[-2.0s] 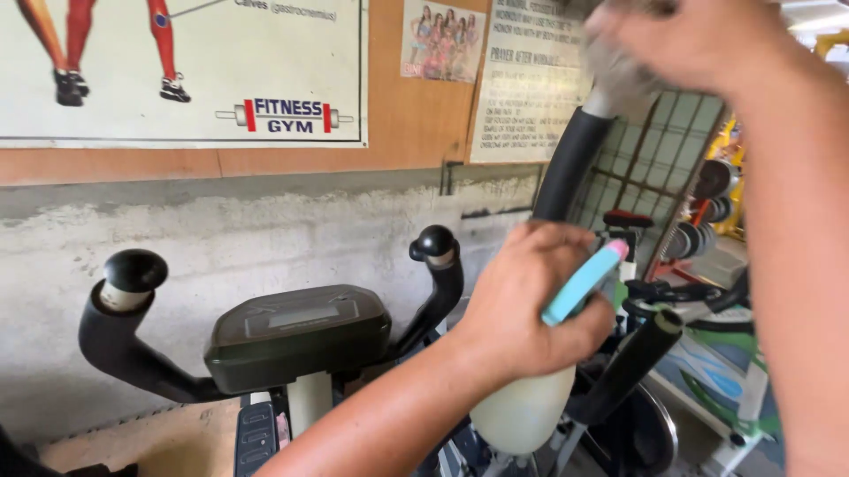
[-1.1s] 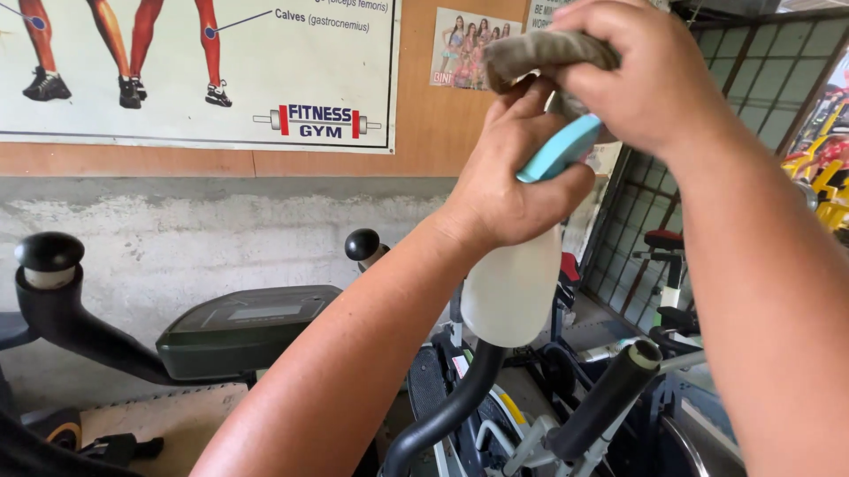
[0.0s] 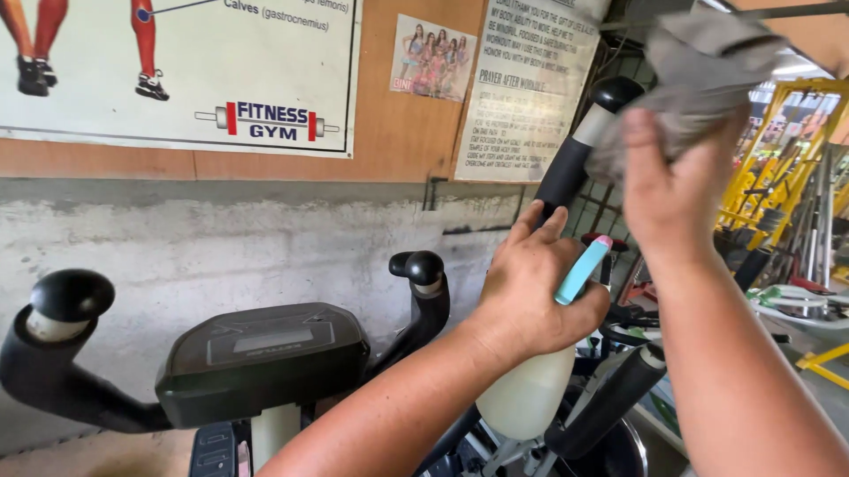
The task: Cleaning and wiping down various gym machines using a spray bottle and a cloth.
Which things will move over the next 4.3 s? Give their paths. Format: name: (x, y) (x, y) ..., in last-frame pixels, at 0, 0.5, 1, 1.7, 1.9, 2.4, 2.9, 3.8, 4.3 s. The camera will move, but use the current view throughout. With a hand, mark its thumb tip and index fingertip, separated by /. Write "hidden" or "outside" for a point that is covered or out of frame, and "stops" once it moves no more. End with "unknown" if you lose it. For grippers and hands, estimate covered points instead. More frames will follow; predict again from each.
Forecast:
white spray bottle with blue and pink trigger head: (537, 351) (534, 350) (531, 369) (490, 447) (489, 440) (479, 454) (477, 455) (507, 463) (632, 426)
grey-beige cleaning cloth: (692, 82) (623, 135) (652, 137) (597, 150) (571, 217) (619, 146) (575, 129) (585, 266) (647, 157)
left hand: (595, 294)/(584, 266) (595, 301)/(589, 262) (589, 314)/(591, 272) (532, 401)/(539, 371) (529, 392)/(538, 372) (525, 403)/(537, 378) (517, 398)/(526, 372) (547, 402)/(551, 381) (651, 347)/(650, 319)
right hand: (636, 116)/(681, 83) (622, 186)/(598, 142) (663, 129)/(625, 133) (590, 193)/(589, 151) (544, 261)/(533, 233) (560, 180)/(563, 174) (552, 175)/(565, 163) (556, 290)/(591, 265) (693, 128)/(651, 122)

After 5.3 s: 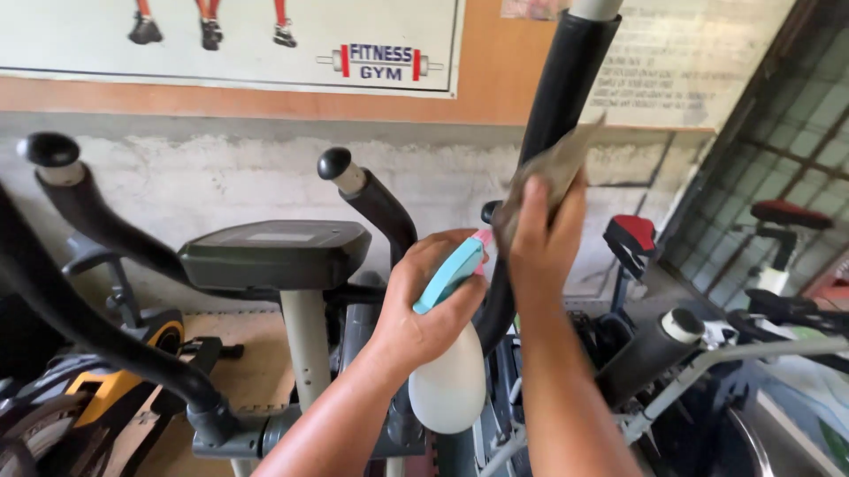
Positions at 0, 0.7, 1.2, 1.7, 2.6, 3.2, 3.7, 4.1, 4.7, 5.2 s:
white spray bottle with blue and pink trigger head: (448, 344) (376, 368) (355, 372) (369, 350) (386, 346) (378, 348) (386, 345) (374, 387) (333, 440) (319, 448)
grey-beige cleaning cloth: (547, 179) (516, 87) (488, 311) (487, 252) (487, 98) (544, 243) (573, 316) (557, 329) (420, 365) (487, 311)
left hand: (474, 284)/(478, 260) (412, 321)/(421, 309) (397, 334)/(410, 317) (405, 316)/(415, 302) (414, 305)/(427, 287) (413, 309)/(424, 294) (416, 312)/(427, 298) (401, 357)/(412, 342) (360, 405)/(367, 387) (346, 412)/(352, 396)
right hand: (538, 184)/(570, 153) (513, 142)/(509, 96) (458, 334)/(458, 313) unknown

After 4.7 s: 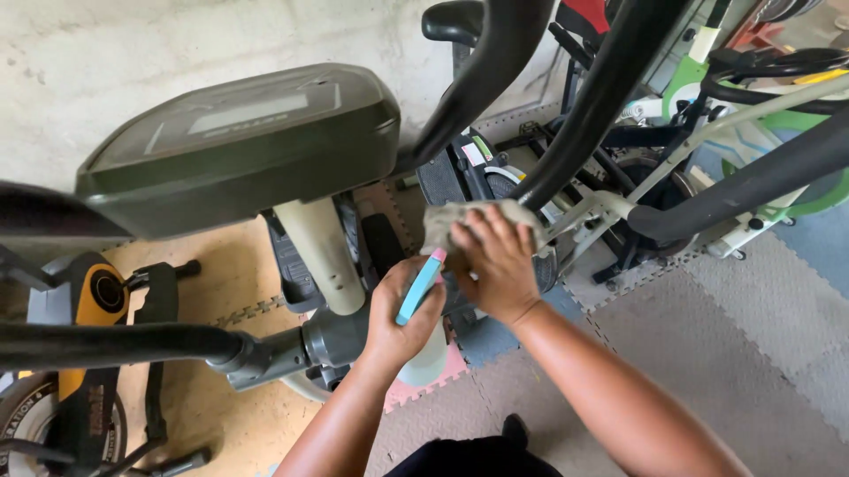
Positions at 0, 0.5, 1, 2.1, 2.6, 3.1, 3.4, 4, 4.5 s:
white spray bottle with blue and pink trigger head: (422, 329) (403, 340) (418, 341) (485, 324) (461, 346) (449, 343) (439, 350) (469, 311) (379, 354)
grey-beige cleaning cloth: (471, 225) (548, 140) (456, 246) (590, 127) (476, 249) (475, 262) (458, 279) (533, 41) (504, 161)
left hand: (436, 286)/(436, 266) (416, 298)/(414, 279) (432, 299)/(427, 285) (492, 273)/(487, 258) (460, 302)/(454, 284) (452, 296)/(446, 286) (440, 300)/(434, 287) (486, 266)/(481, 248) (391, 310)/(386, 290)
right hand: (462, 263)/(460, 222) (533, 185)/(528, 156) (451, 275)/(441, 256) (585, 136)/(596, 105) (466, 255)/(466, 236) (469, 284)/(478, 245) (461, 297)/(462, 261) (561, 95)/(579, 55) (434, 211)/(471, 204)

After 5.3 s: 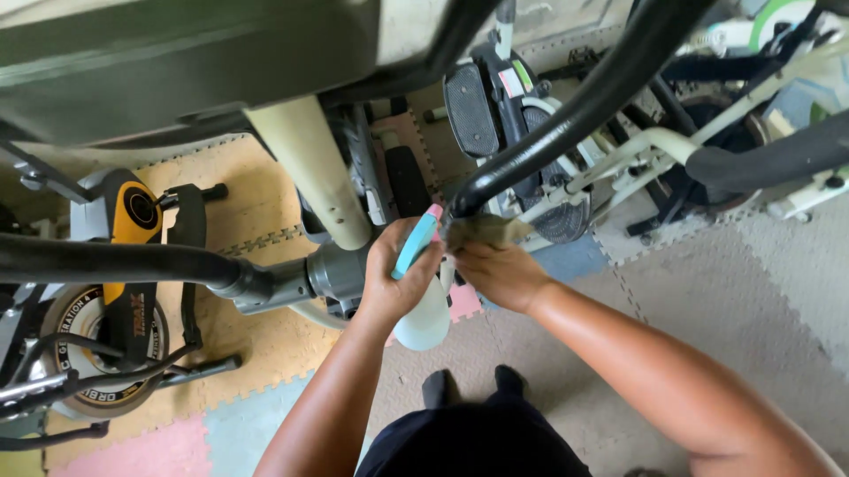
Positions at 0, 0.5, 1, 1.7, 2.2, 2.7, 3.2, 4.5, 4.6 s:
white spray bottle with blue and pink trigger head: (421, 289) (445, 273) (455, 270) (454, 282) (457, 359) (460, 378) (422, 350) (391, 328) (395, 329)
grey-beige cleaning cloth: (486, 235) (527, 215) (428, 195) (472, 286) (463, 244) (462, 281) (403, 235) (465, 276) (500, 263)
left hand: (438, 245)/(432, 228) (458, 247)/(458, 226) (468, 248)/(464, 220) (463, 255)/(454, 223) (470, 328)/(462, 311) (466, 342)/(457, 325) (429, 312)/(413, 288) (405, 298)/(401, 276) (409, 297)/(407, 276)
right hand: (471, 268)/(456, 252) (545, 224)/(529, 205) (458, 180)/(443, 179) (482, 297)/(475, 275) (460, 195)/(444, 202) (471, 244)/(455, 248) (431, 244)/(416, 210) (484, 291)/(473, 268) (500, 274)/(504, 248)

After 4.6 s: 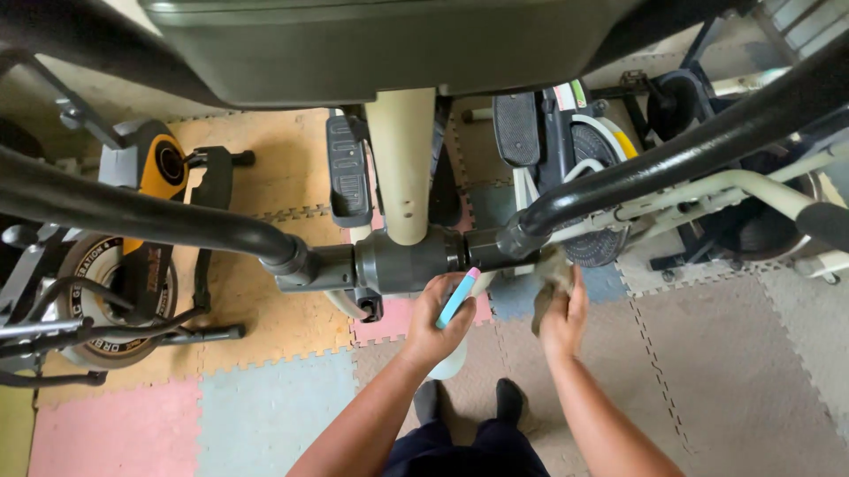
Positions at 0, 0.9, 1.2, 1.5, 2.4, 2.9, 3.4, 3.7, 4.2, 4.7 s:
white spray bottle with blue and pink trigger head: (450, 331) (544, 315) (718, 318) (781, 350) (813, 360) (730, 331) (655, 283) (631, 267) (619, 266) (632, 275)
grey-beige cleaning cloth: (552, 281) outside outside outside (825, 196) (777, 206) outside (840, 193) outside outside
left hand: (469, 301)/(469, 280) (588, 294)/(594, 268) (794, 290)/(792, 249) outside outside (791, 279)/(760, 256) (725, 247)/(717, 228) (711, 249)/(711, 227) (698, 255)/(704, 235) (720, 264)/(723, 247)
right hand: (550, 291)/(558, 266) outside outside (754, 237)/outside (774, 230)/outside (733, 238)/(737, 218) outside (761, 219)/(751, 184) (770, 230)/(771, 185) (830, 204)/(828, 169)

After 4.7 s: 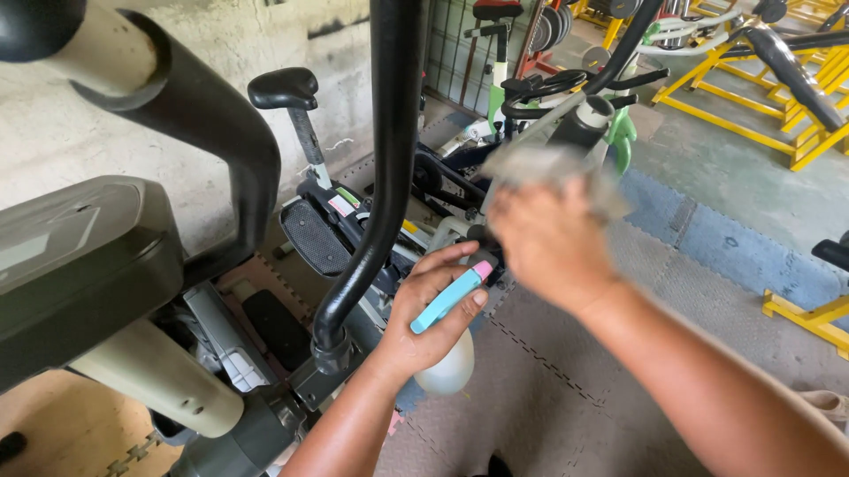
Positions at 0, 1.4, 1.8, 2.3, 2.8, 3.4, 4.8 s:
white spray bottle with blue and pink trigger head: (444, 335) (446, 308) (473, 309) (535, 292) (538, 287) (535, 290) (477, 307)
grey-beige cleaning cloth: (550, 175) (519, 237) (544, 215) (527, 113) (443, 196) (482, 133) (459, 256)
left hand: (485, 296)/(481, 281) (469, 261)/(463, 247) (498, 261)/(483, 243) (552, 238)/(531, 223) (536, 246)/(516, 233) (527, 252)/(506, 237) (487, 282)/(472, 269)
right hand: (514, 223)/(500, 203) (490, 282)/(476, 266) (565, 214)/(555, 207) (573, 75)/(538, 64) (507, 210)/(483, 203) (528, 161)/(495, 141) (456, 254)/(437, 225)

